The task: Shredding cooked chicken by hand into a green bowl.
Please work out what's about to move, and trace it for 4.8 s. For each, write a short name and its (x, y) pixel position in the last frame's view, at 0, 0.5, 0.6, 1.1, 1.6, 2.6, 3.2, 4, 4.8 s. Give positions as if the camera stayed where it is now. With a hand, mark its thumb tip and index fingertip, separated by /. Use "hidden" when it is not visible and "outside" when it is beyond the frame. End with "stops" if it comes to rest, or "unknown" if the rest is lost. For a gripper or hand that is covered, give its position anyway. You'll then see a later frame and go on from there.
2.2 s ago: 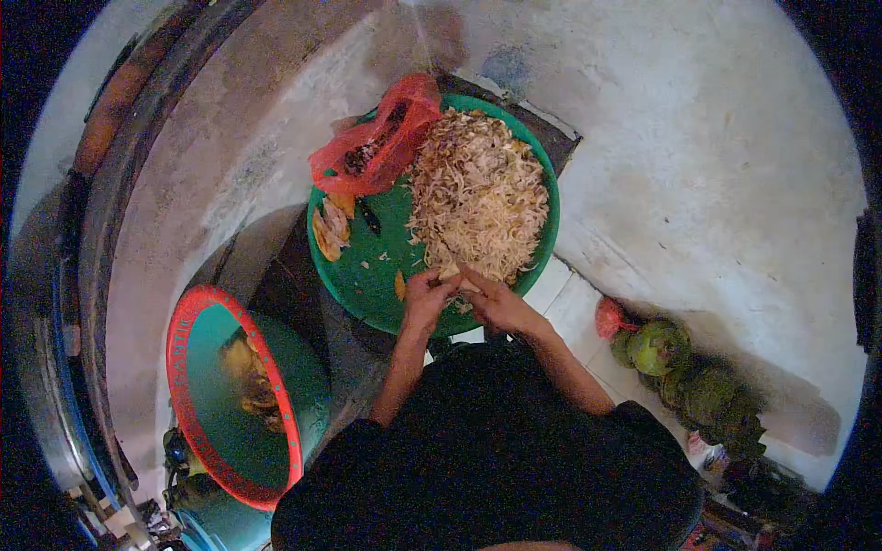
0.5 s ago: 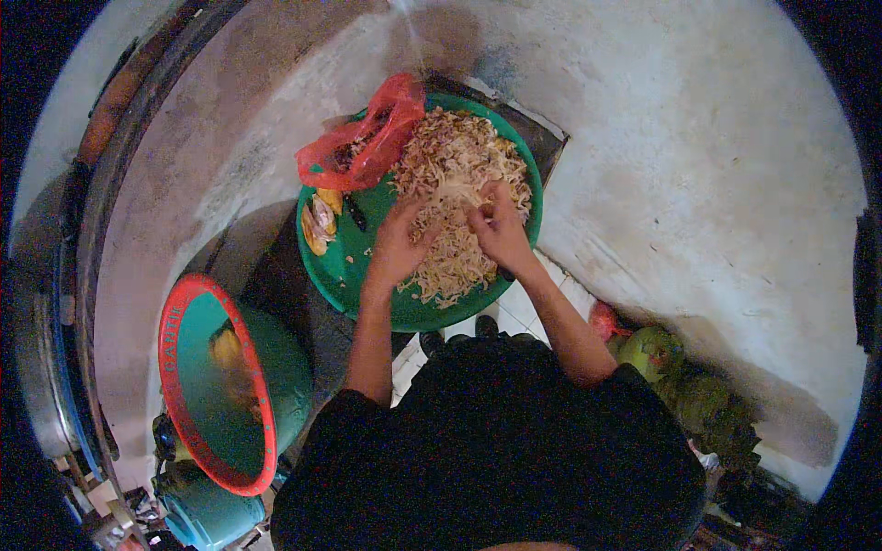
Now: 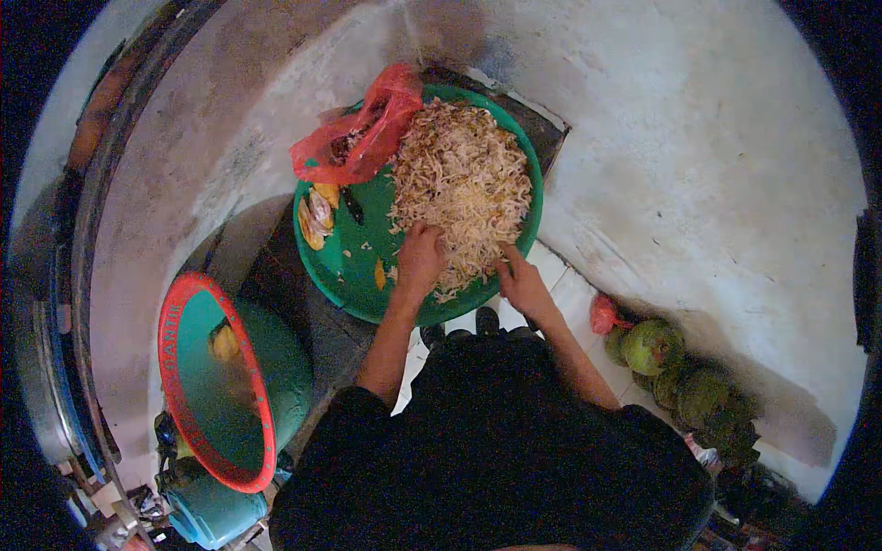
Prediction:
small dark-handled knife: (531, 322) (513, 305) (514, 299) (524, 299) (512, 306) (505, 305) hidden hidden hidden
small yellowish chicken piece: (380, 274) (380, 274) (380, 274) (380, 274) (380, 274) (380, 274) (382, 275) (407, 269) (429, 271)
left hand: (440, 239)/(440, 231) (440, 241)/(438, 233) (446, 239)/(446, 230) (445, 261)/(442, 255) (441, 256)/(442, 254) (428, 272)/(426, 266) (384, 280)/(376, 273) (413, 275)/(414, 268) (437, 274)/(434, 271)
right hand: (501, 263)/(503, 246) (471, 254)/(466, 234) (467, 250)/(461, 236) (489, 242)/(489, 226) (471, 251)/(466, 239) (465, 251)/(459, 235) (483, 273)/(483, 243) (433, 280)/(427, 265) (451, 277)/(440, 256)

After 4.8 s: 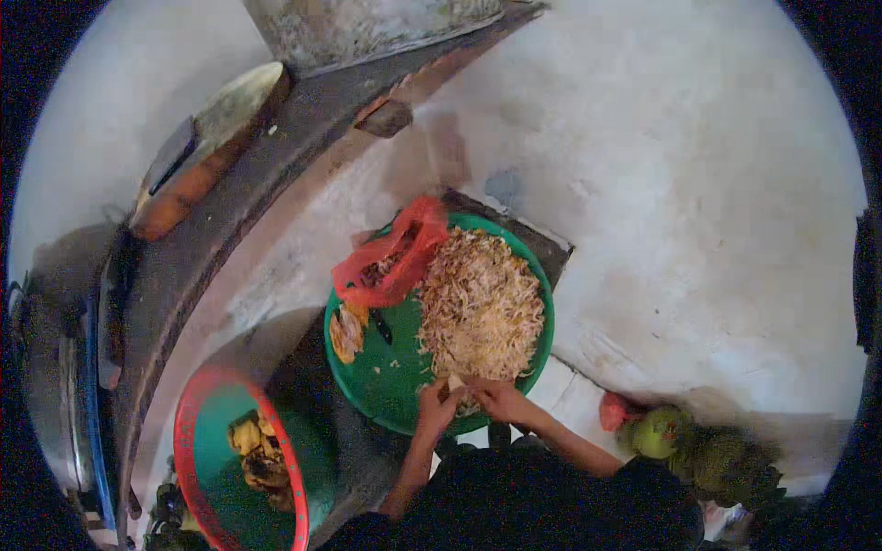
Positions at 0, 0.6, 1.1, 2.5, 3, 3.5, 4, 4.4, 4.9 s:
small yellowish chicken piece: (456, 384) (466, 383) (459, 376) (453, 382) (463, 380) (466, 378) (472, 371) (476, 372) (469, 364)
left hand: (462, 387)/(459, 384) (472, 388)/(468, 387) (462, 381)/(450, 388) (463, 387)/(463, 383) (468, 385)/(465, 383) (471, 381)/(466, 377) (475, 375)/(471, 366) (476, 377)/(470, 374) (472, 370)/(467, 367)
right hand: (477, 389)/(466, 372) (486, 393)/(477, 381) (479, 388)/(472, 373) (491, 380)/(483, 364) (484, 392)/(478, 382) (485, 383)/(477, 367) (492, 375)/(487, 357) (494, 371)/(488, 357) (486, 373)/(481, 358)

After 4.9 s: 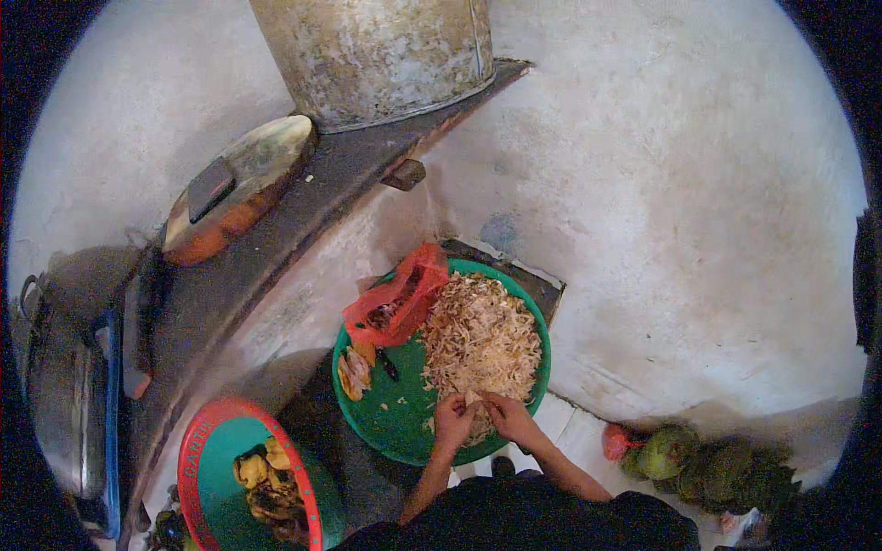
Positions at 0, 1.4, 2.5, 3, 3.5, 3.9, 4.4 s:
small dark-handled knife: hidden hidden (519, 456) (529, 435) (536, 434) hidden hidden
small yellowish chicken piece: (471, 398) (454, 393) (470, 401) (464, 381) (476, 368) (476, 384) (463, 377)
left hand: (475, 405)/(469, 402) (459, 397)/(455, 394) (470, 407)/(470, 403) (464, 385)/(457, 375) (478, 375)/(469, 365) (475, 385)/(468, 374) (464, 382)/(457, 374)
right hand: (488, 406)/(482, 392) (465, 403)/(461, 389) (485, 404)/(482, 395) (488, 389)/(484, 369) (498, 381)/(492, 367) (494, 377)/(489, 361) (484, 387)/(475, 372)

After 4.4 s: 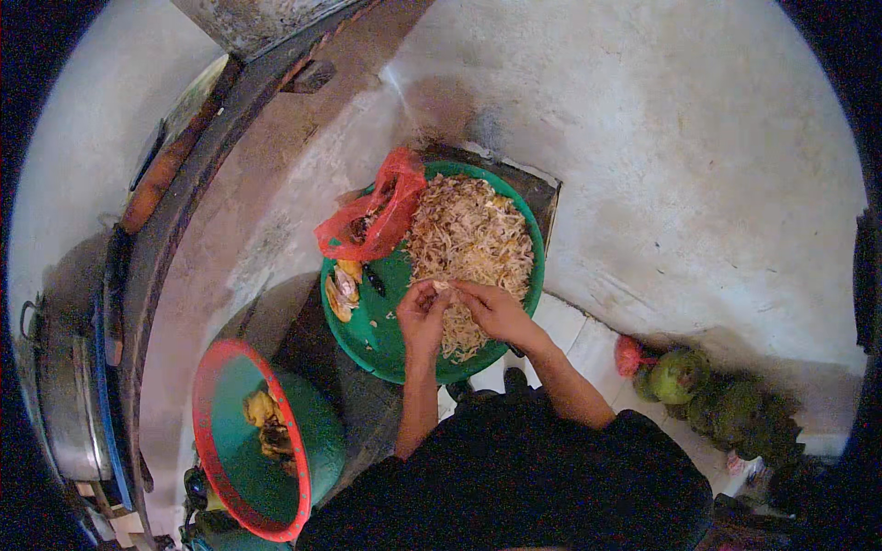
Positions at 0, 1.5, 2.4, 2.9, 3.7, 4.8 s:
right hand: (463, 297)/(455, 281) (467, 291)/(462, 271) (473, 285)/(469, 266) (466, 289)/(462, 272) (457, 295)/(450, 273) (459, 293)/(458, 272)

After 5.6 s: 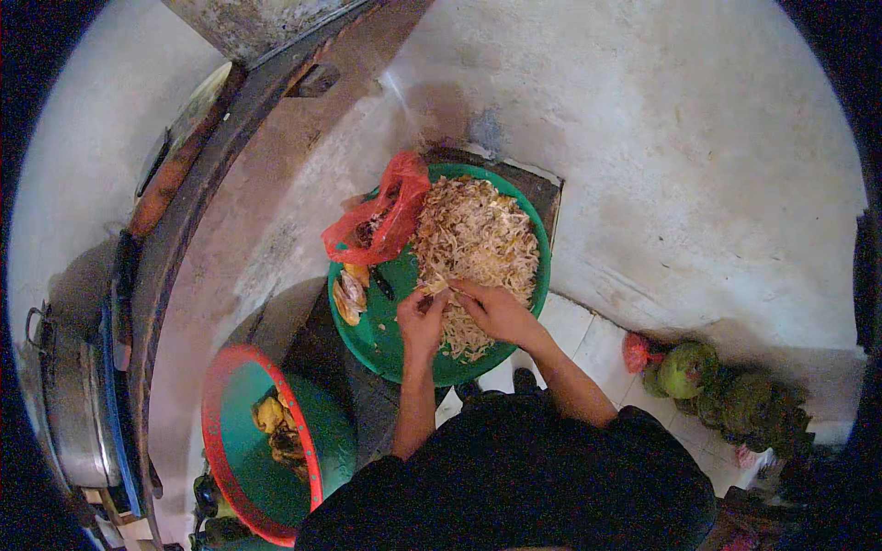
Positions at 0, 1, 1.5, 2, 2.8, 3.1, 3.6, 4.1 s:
left hand: (446, 293)/(445, 292) (442, 297)/(434, 279) (414, 338)/(406, 323) (439, 346)/(427, 320) (487, 339)/(486, 344) (472, 346)/(479, 338) (426, 379)/(432, 388) (435, 441)/(455, 439)
right hand: (468, 299)/(459, 281) (473, 281)/(467, 260) (502, 315)/(500, 289) (473, 337)/(468, 320) (471, 332)/(459, 360) (477, 327)/(458, 347) (461, 398)/(460, 408) (412, 467)/(427, 487)

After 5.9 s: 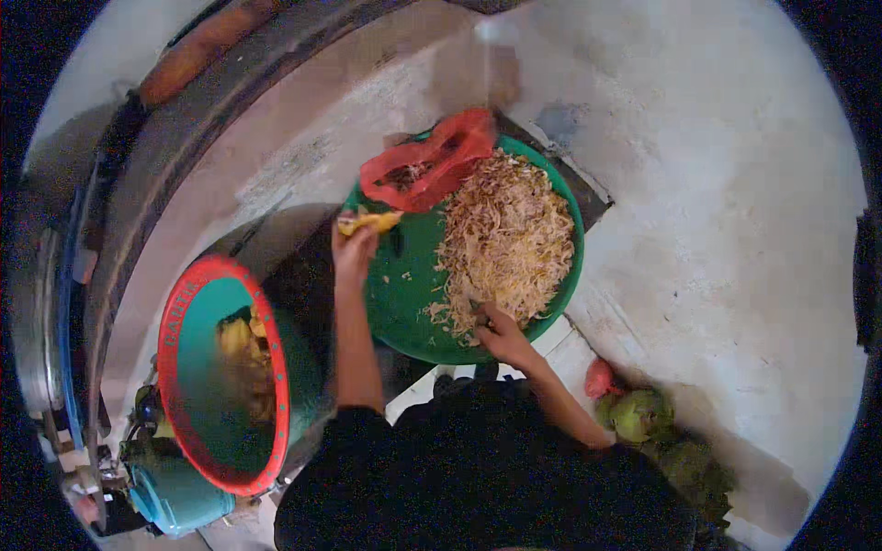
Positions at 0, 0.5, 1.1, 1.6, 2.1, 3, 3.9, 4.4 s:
small dark-handled knife: (482, 317) (459, 329) (481, 333) (453, 329) (449, 314) (411, 277) (414, 261) (419, 268)
long chicken breast piece: (367, 223) (351, 241) (356, 238) (396, 279) (390, 269) (377, 245) (364, 276) (366, 305)
yellow chicken skin piece: hidden hidden hidden hidden hidden hidden (401, 258) (380, 258)
left hand: (369, 225)/(355, 214) (365, 239)/(349, 239) (361, 248)/(342, 248) (364, 281)/(370, 286) (376, 251)/(353, 242) (377, 254)/(374, 246) (357, 293)/(365, 279) (358, 306)/(372, 297)
right hand: (476, 329)/(479, 310) (447, 334)/(451, 323) (471, 339)/(475, 326) (446, 339)/(449, 330) (441, 318)/(448, 308) (400, 286)/(415, 272) (414, 272)/(424, 270) (422, 289)/(428, 284)

